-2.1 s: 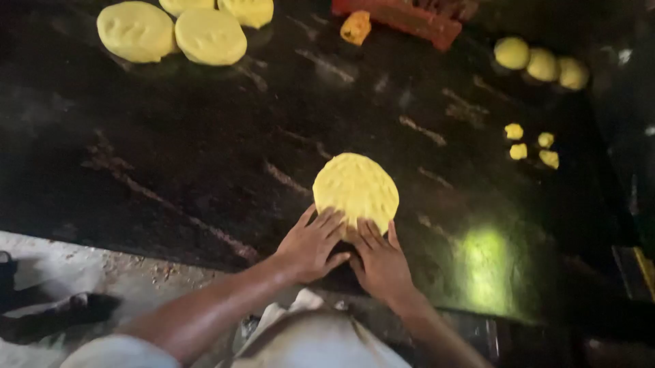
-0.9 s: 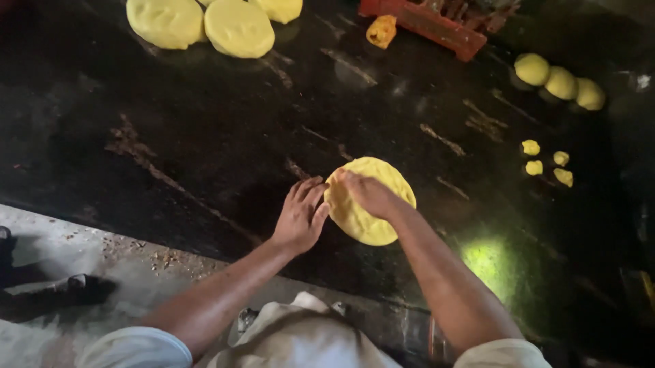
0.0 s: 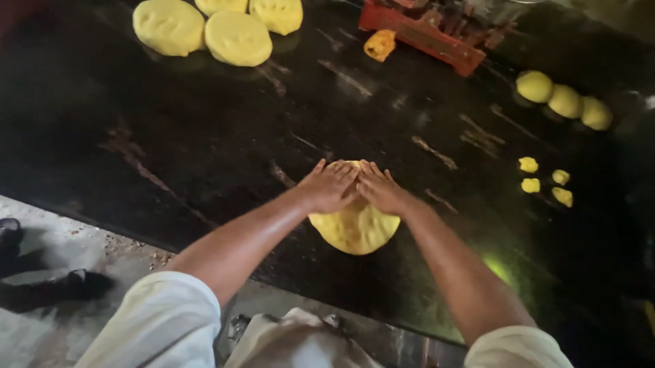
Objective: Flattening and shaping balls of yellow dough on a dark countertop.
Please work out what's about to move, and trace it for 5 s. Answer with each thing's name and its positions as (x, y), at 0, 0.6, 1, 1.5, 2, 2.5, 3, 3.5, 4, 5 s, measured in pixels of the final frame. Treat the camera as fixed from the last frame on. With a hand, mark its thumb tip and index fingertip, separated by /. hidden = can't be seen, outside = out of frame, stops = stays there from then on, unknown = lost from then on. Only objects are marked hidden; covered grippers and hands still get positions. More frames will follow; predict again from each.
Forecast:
flat yellow dough sheet: (354, 208) (353, 200) (351, 199) (359, 196) (362, 200) (370, 202) (368, 201) (368, 202) (358, 200) (349, 195)
left hand: (360, 196)/(359, 168) (346, 228)/(346, 193) (364, 250)/(359, 213) (358, 276)/(368, 237) (322, 244)/(330, 219) (314, 215)/(314, 188) (313, 209)/(310, 178) (308, 199)/(304, 170) (351, 181)/(349, 157) (391, 253)/(391, 217)
right hand: (359, 186)/(358, 167) (383, 217)/(376, 193) (377, 246)/(371, 216) (367, 269)/(371, 236) (339, 252)/(343, 230) (315, 226)/(331, 191) (323, 191)/(325, 170) (353, 168)/(343, 151) (366, 182)/(372, 156) (391, 212)/(384, 192)

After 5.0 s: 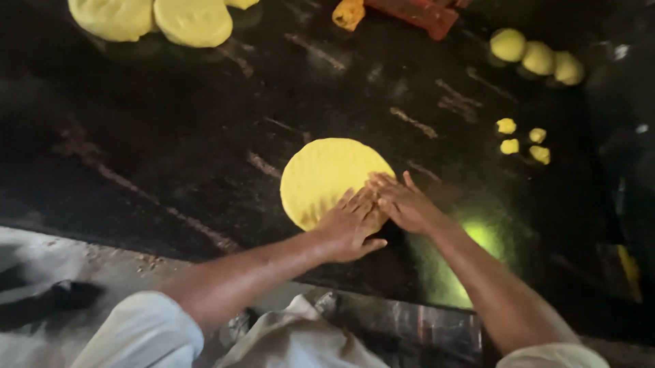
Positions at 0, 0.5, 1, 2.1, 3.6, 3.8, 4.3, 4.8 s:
flat yellow dough sheet: (336, 187) (346, 193) (351, 193) (356, 198) (355, 199) (354, 200) (353, 198) (353, 204)
left hand: (383, 245)/(381, 206) (386, 269)/(378, 225) (343, 267)/(351, 230) (300, 196)/(294, 163) (309, 194)/(308, 170) (349, 206)/(346, 176) (378, 239)/(378, 198) (350, 212)/(352, 192)
right hand: (380, 202)/(371, 181) (391, 251)/(385, 226) (368, 246)/(371, 213) (299, 245)/(312, 211) (388, 148)/(374, 153) (381, 202)/(385, 174) (404, 217)/(397, 196) (376, 208)/(364, 177)

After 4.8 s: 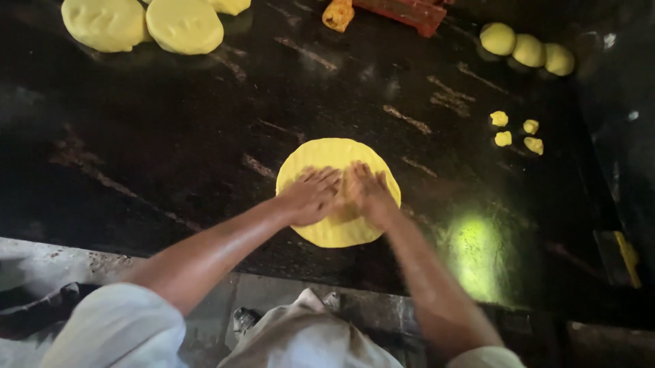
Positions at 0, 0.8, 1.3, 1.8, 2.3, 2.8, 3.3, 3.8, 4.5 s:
flat yellow dough sheet: (339, 192) (329, 188) (321, 187) (319, 183) (335, 193) (351, 170) stops
thick yellow dough round: (184, 26) (184, 26) (184, 26) (184, 26) (184, 26) (184, 26) (197, 22) (173, 33) (213, 147)
left hand: (337, 200)/(340, 181) (333, 236)/(334, 204) (323, 252)/(328, 207) (307, 257)/(310, 212) (313, 200)/(307, 170) (206, 146)/(181, 123) (211, 149)/(184, 132) (201, 157)/(174, 136) (199, 150)/(194, 138)
right hand: (364, 196)/(351, 165) (344, 236)/(341, 220) (351, 167)/(354, 153) (290, 165)/(295, 135) (329, 226)/(332, 201) (314, 137)/(317, 117) outside/(231, 9) (219, 43)/(232, 30) (256, 101)/(236, 94)

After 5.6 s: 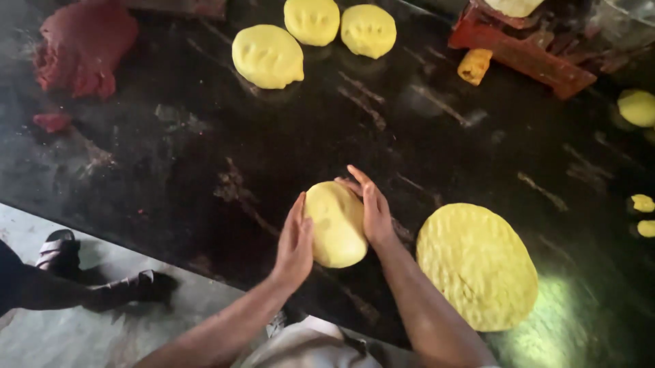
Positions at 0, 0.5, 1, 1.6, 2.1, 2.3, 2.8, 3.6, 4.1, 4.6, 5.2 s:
flat yellow dough sheet: (477, 267) (477, 267) (477, 267) (477, 267) (477, 267) (477, 267) (465, 260) (497, 274) (510, 277) (496, 276) (473, 266)
thick yellow dough round: (336, 224) (339, 227) (342, 222) (415, 240) (489, 256) (514, 261) (554, 271) (559, 280) (558, 281) (551, 278) (525, 262)
left hand: (308, 222)/(302, 196) (320, 239)/(309, 210) (298, 229)/(300, 202) (378, 224)/(376, 197) (453, 231)/(440, 212) (476, 249)/(468, 211) (486, 281)/(479, 235) (492, 271)/(488, 225) (488, 277)/(485, 239) (484, 280)/(491, 252) (481, 277)/(491, 260)
right hand: (373, 185)/(353, 170) (378, 202)/(367, 187) (380, 190)/(368, 175) (438, 235)/(437, 219) (497, 249)/(499, 238) (478, 243)/(482, 225) (458, 210)/(462, 204) (487, 263)/(479, 236) (527, 242)/(525, 233) (529, 275)/(532, 268) (509, 298)/(519, 289)

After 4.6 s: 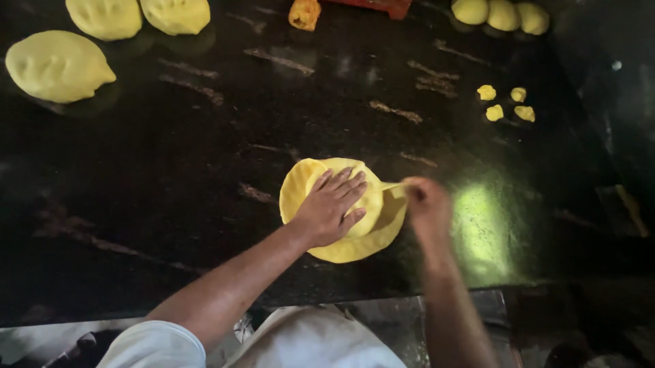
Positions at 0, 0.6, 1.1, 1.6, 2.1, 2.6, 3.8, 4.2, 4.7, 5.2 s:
flat yellow dough sheet: (344, 211) (319, 209) (306, 203) (307, 199) (316, 198) (305, 196) (364, 185) (345, 187) (347, 198) (334, 197)
thick yellow dough round: (349, 202) (345, 201) (347, 202) (344, 202) (348, 200) (344, 203) (349, 196) (337, 188) (339, 194) hidden
left hand: (364, 211)/(365, 183) (360, 210)/(369, 190) (357, 208)/(373, 191) (360, 211)/(372, 192) (363, 213)/(376, 190) (355, 211)/(368, 184) (338, 185)/(302, 170) (359, 198)/(351, 161) (350, 207)/(348, 177) (355, 216)/(355, 183)
right hand: (406, 188)/(406, 180) (397, 215)/(401, 204) (389, 222)/(390, 217) (397, 223)/(405, 219) (431, 221)/(435, 215) (364, 209)/(365, 197) (358, 158)/(360, 147) (379, 193)/(377, 177) (376, 195)/(372, 177) (380, 169)/(378, 163)

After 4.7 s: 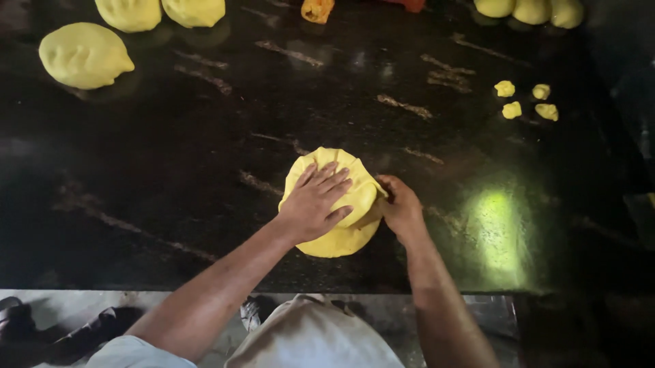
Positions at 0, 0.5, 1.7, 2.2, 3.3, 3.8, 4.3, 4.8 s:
flat yellow dough sheet: (335, 203) (337, 201) (336, 204) (333, 201) (355, 199) (344, 199) (348, 197) (343, 201)
left hand: (349, 210)/(349, 179) (354, 219)/(356, 186) (360, 205)/(367, 176) (355, 193)/(364, 163) (341, 204)/(305, 168) (317, 220)/(295, 186) (357, 207)/(348, 178) (348, 218)/(347, 188)
right hand: (379, 198)/(377, 180) (384, 172)/(382, 165) (374, 192)/(373, 182) (382, 204)/(374, 194) (372, 189)/(382, 154) (376, 166)/(366, 152) (382, 159)/(382, 153) (390, 209)/(395, 186)

